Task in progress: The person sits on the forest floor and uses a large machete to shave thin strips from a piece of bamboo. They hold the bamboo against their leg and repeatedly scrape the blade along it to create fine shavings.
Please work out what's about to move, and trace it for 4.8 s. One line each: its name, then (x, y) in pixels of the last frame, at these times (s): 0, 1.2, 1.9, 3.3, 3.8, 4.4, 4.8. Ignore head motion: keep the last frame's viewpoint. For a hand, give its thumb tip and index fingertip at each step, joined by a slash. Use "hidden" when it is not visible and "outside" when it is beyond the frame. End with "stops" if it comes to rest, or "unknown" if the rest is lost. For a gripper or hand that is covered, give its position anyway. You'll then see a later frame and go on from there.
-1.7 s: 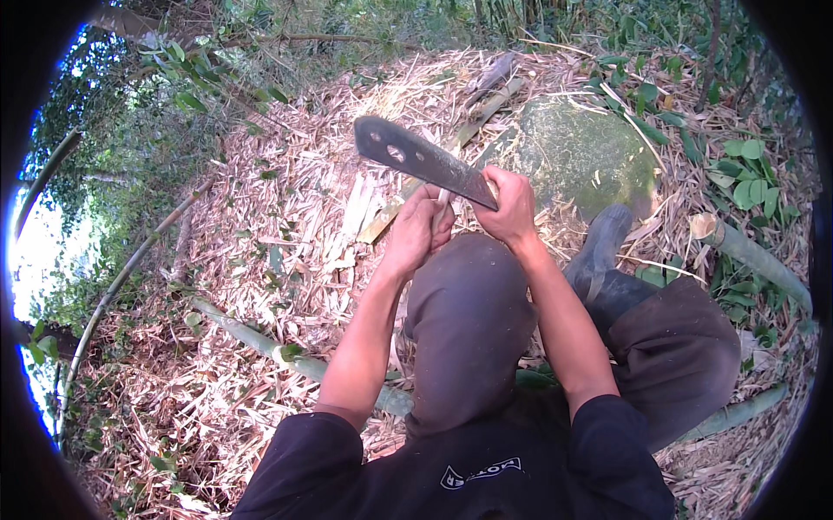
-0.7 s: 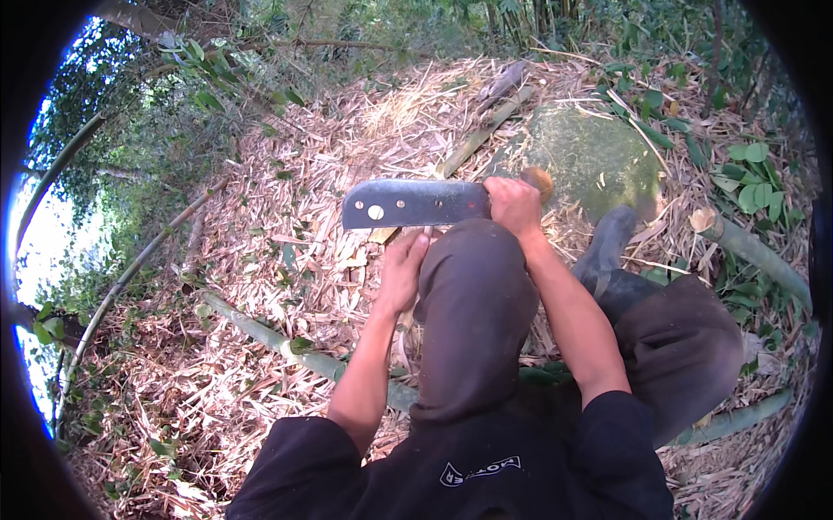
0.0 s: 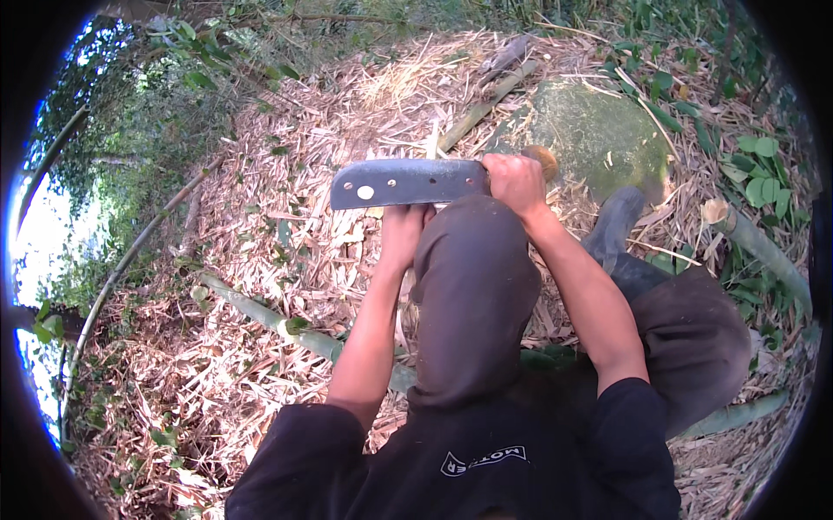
thin bamboo strip: (432, 151) (430, 198) (436, 145) (424, 136) (435, 138) (422, 204) (436, 142)
left hand: (427, 202)/(425, 201) (429, 199)/(434, 196) (426, 183)/(433, 184) (403, 177)/(417, 186) (421, 190)/(417, 189) (416, 229)/(424, 227) (422, 211)/(421, 203)

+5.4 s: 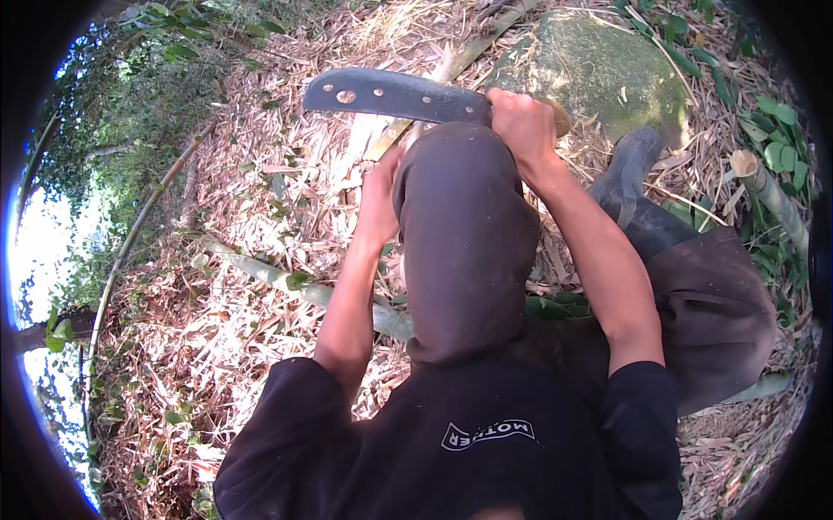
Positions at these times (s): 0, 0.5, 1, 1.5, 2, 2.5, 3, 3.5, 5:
machete with holes in blade: (429, 101) (430, 98) (424, 103) (419, 102) (430, 100) (431, 96) (426, 102) (431, 100) (591, 66)
thin bamboo strip: (415, 131) (434, 69) (421, 71) (413, 72) (390, 211) (426, 63) (418, 97) (411, 133) outside
left hand: (414, 165)/(420, 155) (413, 134)/(415, 122) (408, 123)/(413, 124) (404, 115)/(406, 107) (387, 209)/(388, 194) (414, 94)/(418, 96) (407, 200)/(409, 180) (411, 162)/(414, 154) outside
right hand: (490, 106)/(497, 110) (490, 103)/(497, 108) (480, 104)/(491, 107) (484, 102)/(486, 109) (492, 106)/(490, 113) (478, 108)/(494, 110) (489, 106)/(488, 112) (488, 104)/(491, 110) (606, 90)/(620, 91)

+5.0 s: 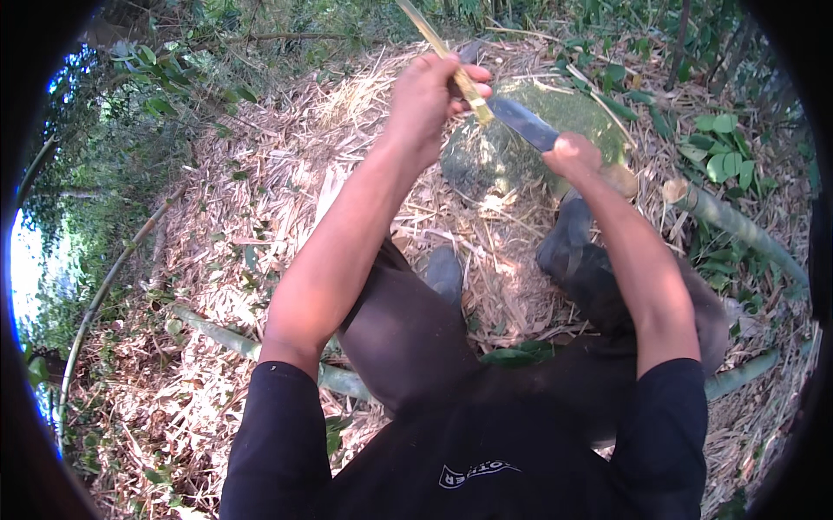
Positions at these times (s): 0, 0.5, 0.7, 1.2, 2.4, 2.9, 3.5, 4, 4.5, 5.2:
machete with holes in blade: (538, 134) (589, 143) (590, 145) (599, 153) (600, 153) (598, 154) (600, 156) stops
thin bamboo strip: (445, 55) (472, 69) (469, 76) (464, 85) (467, 90) (471, 97) (473, 72) (485, 86) (486, 86) (486, 98)
left hand: (454, 57)/(464, 60) (484, 92)/(483, 85) (479, 98)/(478, 90) (462, 110)/(463, 108) (463, 104)/(465, 113) (471, 112)/(469, 121) (476, 80)/(482, 96) (477, 80)/(492, 94) (487, 84)/(495, 89) (485, 84)/(477, 83)
right hand: (551, 154)/(564, 153) (613, 147)/(614, 141) (615, 150)/(615, 143) (623, 164)/(625, 154) (617, 165)/(627, 156) (622, 164)/(624, 152) (624, 167)/(624, 154) (624, 171)/(625, 157) stops

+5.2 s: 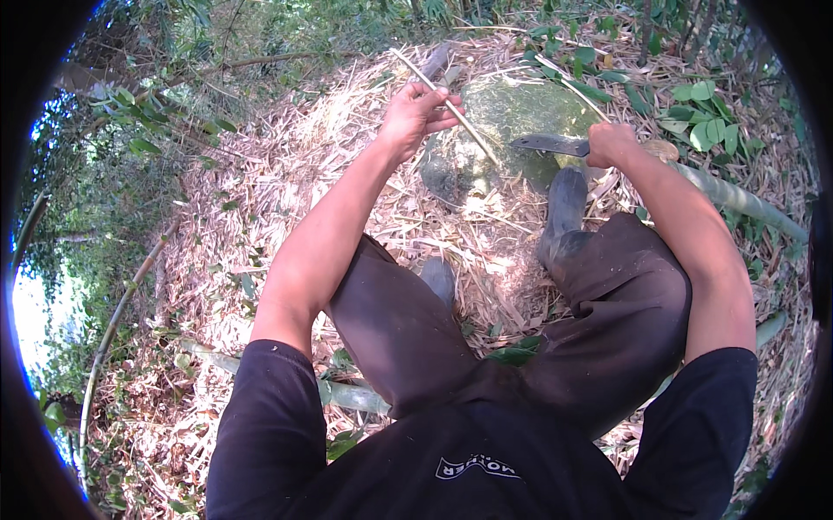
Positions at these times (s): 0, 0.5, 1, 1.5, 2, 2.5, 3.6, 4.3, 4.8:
machete with holes in blade: (573, 147) (573, 146) (575, 148) (578, 144) (574, 146) (573, 147) (556, 82) (576, 182) (540, 192)
thin bamboo strip: (446, 104) (446, 108) (437, 120) (429, 102) (433, 106) (437, 99) (469, 109) (553, 128) (545, 149)
left hand: (443, 90)/(436, 91) (451, 93)/(441, 92) (444, 99)/(439, 102) (432, 101)/(439, 106) (441, 104)/(445, 112) (441, 87)/(435, 114) (467, 112)/(488, 106) (535, 180)/(538, 193) (527, 206)/(529, 191)
right hand: (599, 158)/(600, 146) (597, 158)/(601, 146) (599, 159)/(602, 148) (599, 151)/(601, 138) (597, 156)/(600, 142) (598, 160)/(601, 146) (601, 123)/(617, 125) (606, 200)/(627, 195) (571, 201)/(604, 196)

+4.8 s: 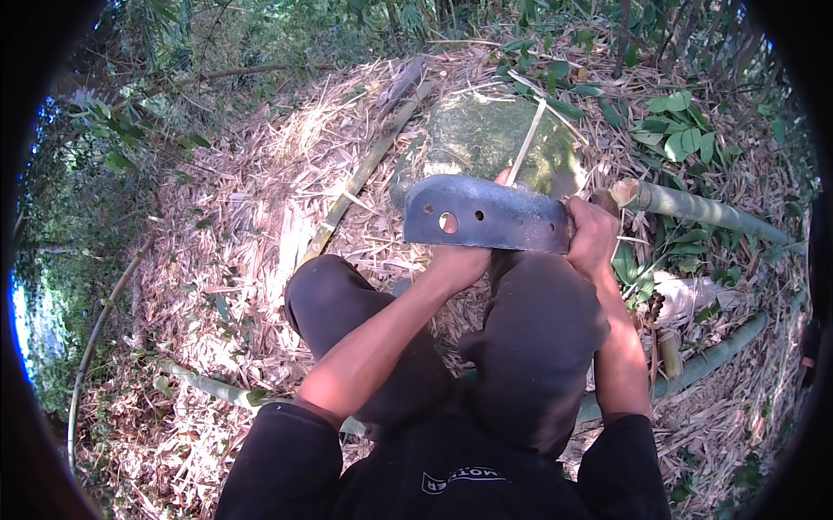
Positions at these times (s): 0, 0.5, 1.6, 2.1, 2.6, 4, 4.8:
machete with holes in blade: (508, 218) (513, 215) (508, 204) (524, 206) (514, 137) (458, 99) (449, 89)
thin bamboo strip: (513, 174) (488, 262) (443, 276) (369, 122) (437, 139) (421, 140) (423, 149)
left hand: (494, 233)/(496, 218) (484, 273)/(489, 265) (432, 293)/(444, 269) (367, 132)/(378, 139) (436, 140)/(428, 149) (433, 121)/(430, 135) (432, 132)/(432, 142)
right hand: (539, 227)/(574, 220) (541, 230)/(575, 224) (547, 232)/(572, 221) (537, 243)/(545, 252) (516, 156)/(518, 175) (466, 103)/(474, 102) (460, 103)/(465, 102)

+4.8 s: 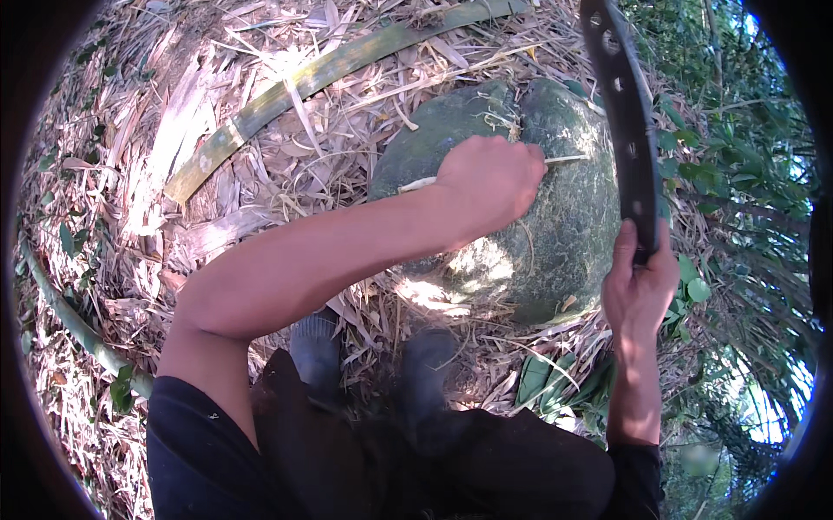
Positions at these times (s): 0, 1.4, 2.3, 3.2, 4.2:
machete with holes in blade: (635, 169) (596, 175) (583, 183) (579, 210) (591, 178)
thin bamboo strip: (492, 172) (493, 174) (485, 176) (523, 156) (460, 186)
left hand: (537, 175)/(513, 171) (538, 177)/(517, 172) (536, 178)/(513, 174) (513, 161)/(490, 161) (518, 176)/(520, 164)
right hand: (629, 221)/(630, 218) (598, 215)/(600, 212) (589, 213)/(590, 204) (574, 225)/(576, 210) (596, 218)/(597, 206)

